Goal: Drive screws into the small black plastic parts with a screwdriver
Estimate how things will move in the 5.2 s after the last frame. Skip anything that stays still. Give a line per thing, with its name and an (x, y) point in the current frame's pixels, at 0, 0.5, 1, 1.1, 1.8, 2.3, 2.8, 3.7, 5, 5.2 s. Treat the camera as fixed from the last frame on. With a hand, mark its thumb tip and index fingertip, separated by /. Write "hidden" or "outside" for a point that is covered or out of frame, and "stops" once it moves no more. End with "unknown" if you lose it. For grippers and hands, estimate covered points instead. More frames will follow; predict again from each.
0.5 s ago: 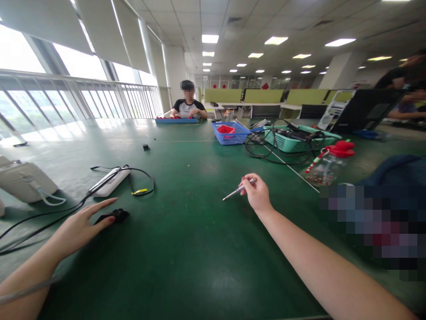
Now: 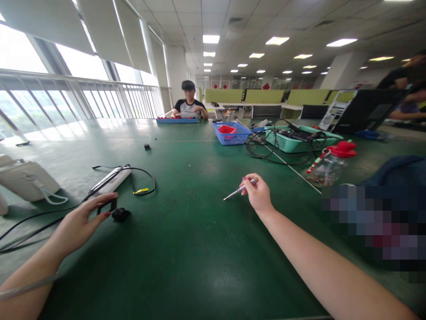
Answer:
slim screwdriver: (240, 189) (240, 190) (239, 190) (239, 191) (239, 190) (235, 193) (225, 207) (216, 209) (264, 180) (255, 179)
black plastic frame: (106, 205) (119, 214) (121, 217) (123, 216) (121, 211) (178, 190) (205, 196) stops
small black plastic block: (120, 214) (120, 214) (129, 215) (132, 215) (130, 209) (186, 189) (211, 195) stops
left hand: (111, 212)/(113, 195) (120, 218)/(129, 205) (125, 222)/(133, 204) (126, 221)/(132, 206) (125, 217)/(125, 203) (182, 195)/(184, 185) (209, 202)/(212, 192) stops
right hand: (243, 177)/(244, 181) (243, 177)/(244, 181) (243, 177)/(244, 182) (243, 177)/(244, 182) (242, 178)/(244, 182) (231, 194)/(229, 193) (223, 212)/(221, 208) (215, 220)/(210, 218) (256, 183)/(247, 187) (253, 183)/(245, 186)

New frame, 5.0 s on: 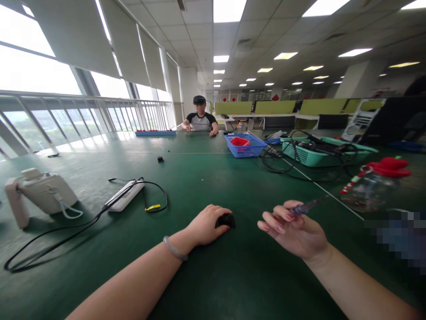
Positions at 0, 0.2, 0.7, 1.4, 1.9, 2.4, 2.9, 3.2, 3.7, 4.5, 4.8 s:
slim screwdriver: (303, 209) (290, 207) (260, 213) (249, 234) (250, 236) (236, 255) (236, 259) (239, 248) (236, 251) (241, 247) (244, 246)
right hand: (293, 212)/(278, 216) (288, 211)/(276, 214) (263, 210)/(259, 216) (249, 238)/(242, 233) (248, 240)/(241, 236) (234, 266)/(232, 261) (232, 273)/(235, 267) (236, 255)/(235, 253) (236, 265)/(238, 264) (240, 254)/(239, 254) (242, 251)/(239, 252)

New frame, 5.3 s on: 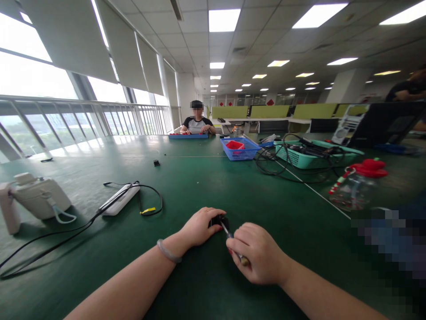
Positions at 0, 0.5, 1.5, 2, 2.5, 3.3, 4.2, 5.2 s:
slim screwdriver: (233, 243) (233, 241) (246, 216) (246, 216) (246, 216) (355, 181) (236, 224) (240, 223)
right hand: (233, 249)/(231, 251) (232, 248)/(229, 249) (243, 215)/(240, 218) (245, 212)/(242, 218) (246, 210)/(243, 218) (364, 165)/(344, 187) (233, 220)/(232, 228) (236, 221)/(233, 227)

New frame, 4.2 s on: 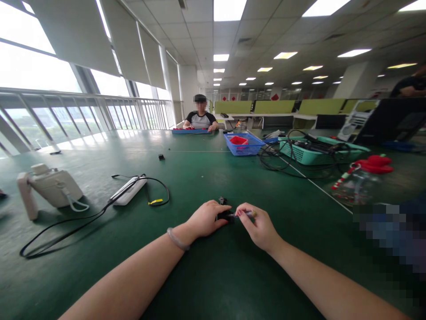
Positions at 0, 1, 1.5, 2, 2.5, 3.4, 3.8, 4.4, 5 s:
slim screwdriver: (242, 215) (246, 214) (243, 214) (244, 215) (249, 200) (242, 206) (252, 205) (254, 202) (255, 202)
small black plastic block: (229, 218) (229, 217) (229, 216) (226, 216) (225, 214) (222, 213) (225, 216) (225, 219) (148, 230)
left hand: (227, 223)/(232, 207) (228, 223)/(232, 207) (229, 220)/(232, 206) (228, 213)/(232, 206) (216, 204)/(219, 196) (230, 214)/(224, 195) (228, 223)/(234, 203) (231, 224)/(231, 216) (151, 235)/(158, 220)
right hand: (239, 212)/(238, 219) (242, 212)/(239, 218) (242, 212)/(239, 218) (242, 214)/(238, 218) (247, 202)/(243, 202) (241, 206)/(237, 208) (257, 198)/(252, 206) (263, 192)/(260, 199) (262, 192)/(259, 200)

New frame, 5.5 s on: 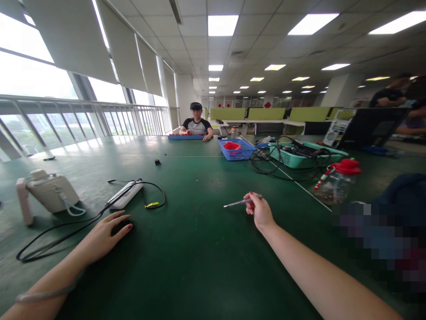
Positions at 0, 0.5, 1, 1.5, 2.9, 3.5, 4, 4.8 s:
small black plastic block: (122, 228) (129, 225) stops
left hand: (130, 225)/(131, 215) (120, 221)/(127, 211) (123, 225)/(135, 216) (122, 216)/(126, 212) (134, 225)/(133, 218) (133, 224)/(135, 215) (133, 226)/(139, 215) (135, 228)/(138, 218)

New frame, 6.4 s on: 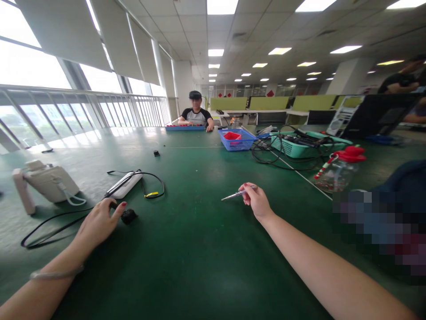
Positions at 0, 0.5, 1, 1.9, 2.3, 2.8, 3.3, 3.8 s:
slim screwdriver: (239, 193) (238, 192) (238, 193) (237, 203) (223, 208) (224, 214) (223, 214) (225, 210)
black plastic frame: (114, 207) (131, 207) (127, 213) (216, 197) (211, 195) stops
small black plastic block: (128, 216) (128, 216) (130, 216) (219, 199) (216, 196) stops
left hand: (125, 204)/(117, 204) (137, 211)/(132, 194) (138, 214)/(133, 204) (217, 200)/(221, 190) stops
right hand: (244, 183)/(240, 191) (242, 184)/(239, 192) (243, 184)/(240, 192) (227, 200)/(233, 205) (217, 211)/(222, 213) (215, 217)/(222, 218) (216, 215)/(221, 218) (219, 210)/(222, 215)

